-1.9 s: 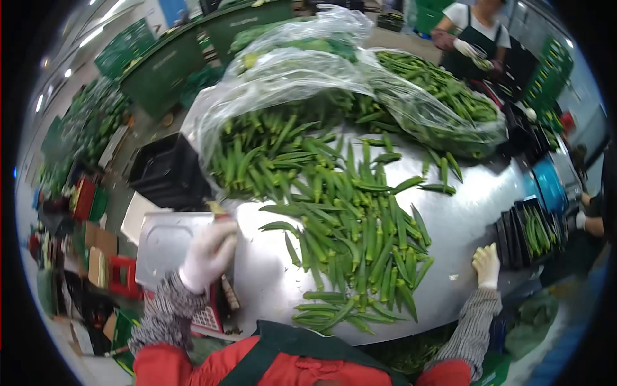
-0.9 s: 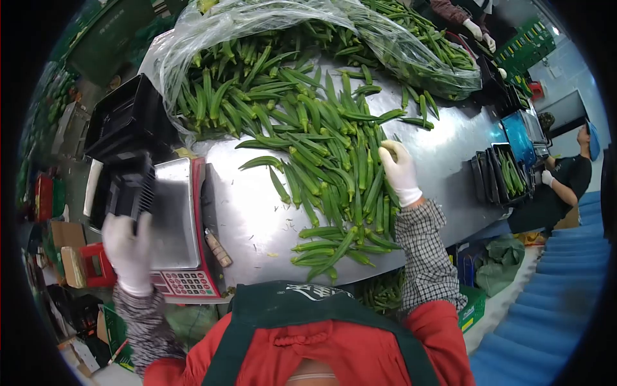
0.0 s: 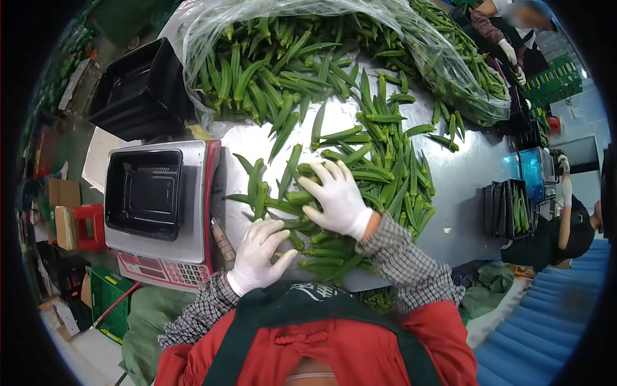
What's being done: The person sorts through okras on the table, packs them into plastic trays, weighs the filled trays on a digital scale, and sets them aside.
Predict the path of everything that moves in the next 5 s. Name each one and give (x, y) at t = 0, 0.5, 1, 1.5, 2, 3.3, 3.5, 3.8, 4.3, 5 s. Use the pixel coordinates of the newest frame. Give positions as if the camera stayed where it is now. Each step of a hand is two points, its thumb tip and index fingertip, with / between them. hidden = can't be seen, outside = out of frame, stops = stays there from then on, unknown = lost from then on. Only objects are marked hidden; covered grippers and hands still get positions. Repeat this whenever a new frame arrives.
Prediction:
bunch of green okra: hidden hidden (330, 150) (319, 219) (284, 258) (284, 246) (296, 244) (296, 256) (297, 259) (311, 264)
pair of green okra pods: hidden hidden hidden hidden (418, 188) (457, 204) (447, 281) hidden hidden hidden
green okra pod: hidden hidden hidden hidden hidden hidden hidden (405, 207) (455, 248) hidden
loose pile of okra: (347, 183) (363, 195) stops
left hand: (289, 254)/(285, 234) (287, 262)/(286, 247) (281, 265)/(281, 252) (306, 245)/(315, 230) (280, 236)/(301, 235) (283, 231)/(300, 228) (293, 224)/(312, 225) (291, 235)/(313, 236) (292, 238)/(313, 241) (303, 244)/(326, 247)
right hand: (309, 205)/(306, 177) (382, 203)/(373, 190) (352, 154)/(348, 143) (340, 228)/(335, 217) (411, 213)/(422, 191) (459, 221)/(457, 210) (465, 282)/(470, 273) (399, 214)/(409, 202) (449, 258)/(450, 245) (399, 236)/(388, 229)

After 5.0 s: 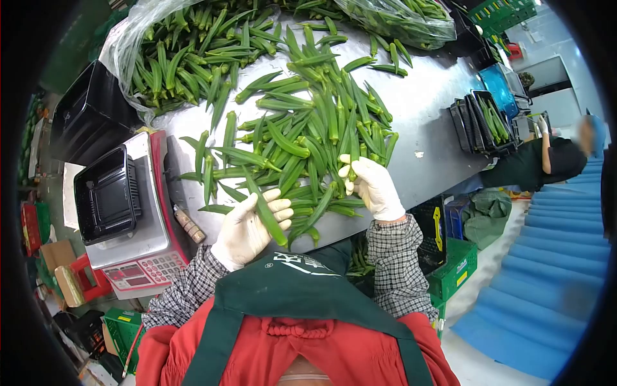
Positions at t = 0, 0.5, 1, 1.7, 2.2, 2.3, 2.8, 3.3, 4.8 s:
bunch of green okra: (267, 214) (273, 212) (276, 208) (277, 207) (275, 205) (277, 207) (274, 204) (266, 207) (273, 222)
green okra pod: (354, 154) (279, 211) (281, 205) (282, 203) (281, 201) (284, 203) (281, 201) (278, 205) hidden
green okra pod: hidden (350, 131) (355, 143) (340, 164) (419, 223) hidden hidden hidden hidden
green okra pod: hidden hidden hidden hidden hidden hidden (339, 122) (259, 204) (263, 226)
green okra pod: hidden hidden hidden hidden hidden hidden hidden (340, 116) (401, 176)
left hand: (252, 194)/(279, 193) (268, 196)/(281, 193) (261, 184)/(285, 185) (261, 183)/(288, 183) (261, 182)/(286, 183) (263, 183)/(288, 184) (259, 182)/(286, 182) (266, 190)/(278, 180) (271, 199)/(285, 196)
right hand: (356, 162)/(344, 159) (340, 148)/(351, 138) (363, 140)/(350, 132) (343, 161)/(325, 151) (433, 198)/(431, 193) (394, 172)/(397, 162) (354, 139)/(343, 138) (333, 142)/(340, 135) (404, 182)/(394, 179)

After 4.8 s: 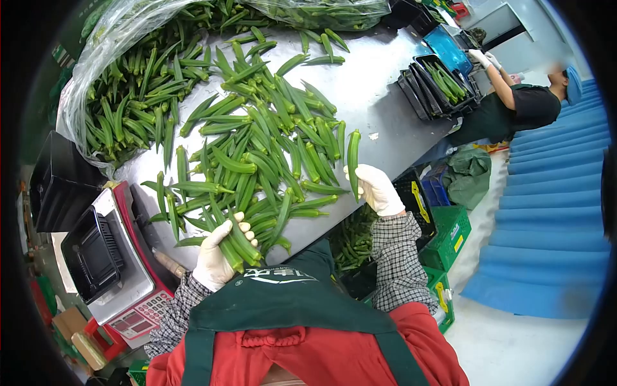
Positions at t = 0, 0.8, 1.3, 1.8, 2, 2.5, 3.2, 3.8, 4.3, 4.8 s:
bunch of green okra: (235, 243) (240, 243) (240, 240) (240, 238) (239, 238) (240, 240) (217, 232) (89, 250) (94, 259) (94, 259)
green okra pod: (341, 140) (341, 140) (341, 140) (340, 140) (350, 137) (321, 166) (211, 242) hidden hidden hidden
bunch of green okra: hidden hidden hidden hidden hidden hidden hidden (195, 190) (176, 248) (173, 251)
left hand: (227, 222)/(241, 215) (231, 221)/(249, 217) (238, 230)/(252, 215) (233, 231)/(248, 217) (232, 229)/(248, 217) (226, 227)/(244, 218) (204, 240)/(209, 217) (81, 262)/(60, 237) (181, 238)/(192, 226) (177, 239)/(191, 227)
right hand: (358, 169)/(347, 169) (344, 186)/(338, 179) (319, 154)/(319, 139) (335, 150)/(337, 145) (342, 147)/(341, 142) (330, 177)/(315, 170) (238, 264)/(229, 242) (221, 199)/(222, 185) (211, 243)/(211, 235) (211, 184)/(210, 182)

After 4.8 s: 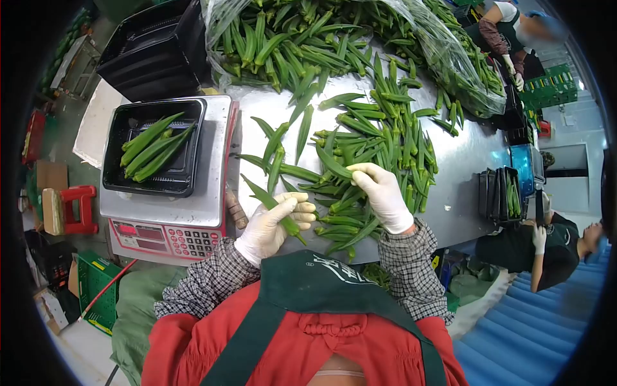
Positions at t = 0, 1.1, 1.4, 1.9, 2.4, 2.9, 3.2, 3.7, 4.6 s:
bunch of green okra: (273, 206) (285, 199) (282, 206) (278, 202) (275, 205) (279, 210) (285, 197) (219, 227) (149, 148)
left hand: (291, 199)/(305, 196) (295, 198)/(301, 190) (289, 204)/(296, 195) (280, 197)/(290, 186) (276, 198)/(285, 190) (279, 197)/(287, 188) (275, 192)/(285, 181) (238, 212)/(226, 177) (276, 206)/(287, 194)
right hand: (353, 175)/(348, 171) (312, 176)/(308, 165) (269, 149)/(274, 120) (307, 170)/(310, 161) (302, 160)/(303, 153) (292, 139)/(291, 131) (302, 187)/(300, 174) (324, 184)/(320, 171) (325, 146)/(316, 139)

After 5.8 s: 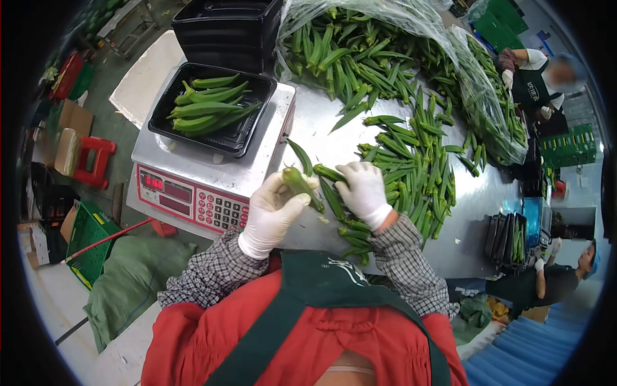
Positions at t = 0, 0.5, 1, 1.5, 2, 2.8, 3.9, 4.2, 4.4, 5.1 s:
bunch of green okra: (302, 188) (293, 201) (296, 214) (313, 214) (306, 206) (341, 215) (360, 227) (353, 203) (351, 211) (370, 213)
green okra pod: hidden hidden hidden hidden hidden hidden hidden (449, 211) (447, 214) (386, 198)
left hand: (306, 200)/(306, 179) (300, 189)/(312, 182) (292, 197)/(308, 191) (309, 195)/(323, 188) (305, 197)/(320, 183) (341, 204)/(352, 197) (363, 219)/(373, 216) (354, 192)/(364, 192) (353, 199)/(364, 198) (374, 219)/(380, 208)
right hand: (340, 183)/(340, 171) (360, 158)/(347, 154) (306, 166)/(314, 157) (337, 198)/(335, 175) (339, 205)/(353, 180) (386, 198)/(378, 185) (386, 226)/(386, 210) (440, 224)/(433, 207) (442, 228)/(431, 209) (384, 222)/(376, 208)

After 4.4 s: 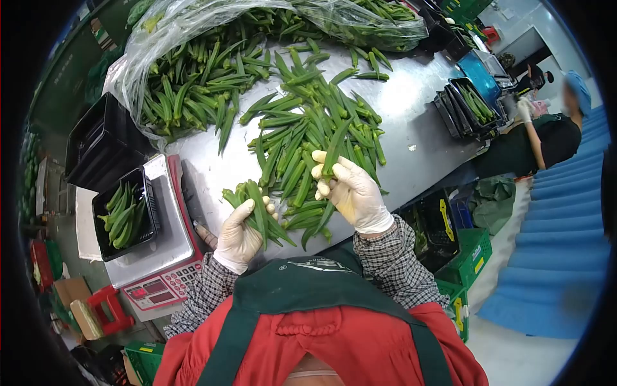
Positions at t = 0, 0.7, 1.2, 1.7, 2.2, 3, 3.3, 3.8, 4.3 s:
bunch of green okra: (255, 212) (260, 205) (76, 226) (107, 217) (60, 255) (75, 268) (79, 284) (86, 267) (99, 237)
green okra pod: (335, 148) (268, 181) (290, 185) (288, 180) (270, 171) hidden hidden hidden hidden
green okra pod: hidden hidden hidden hidden hidden (100, 252) (102, 245) (120, 233) (122, 215)
left hand: (247, 202)/(259, 193) (265, 208)/(268, 193) (94, 231)/(71, 217) (103, 231)/(92, 212) (67, 254)/(50, 240) (82, 275)/(65, 263) (87, 290)/(69, 277) (94, 273)/(76, 260) (102, 252)/(82, 230)
right hand: (338, 164)/(316, 156) (279, 202)/(270, 194) (295, 197)/(286, 191) (295, 192)/(287, 187) (277, 183)/(272, 181) (153, 212)/(147, 200) (129, 223)/(126, 215) (152, 185)/(156, 187) (144, 150)/(149, 155)

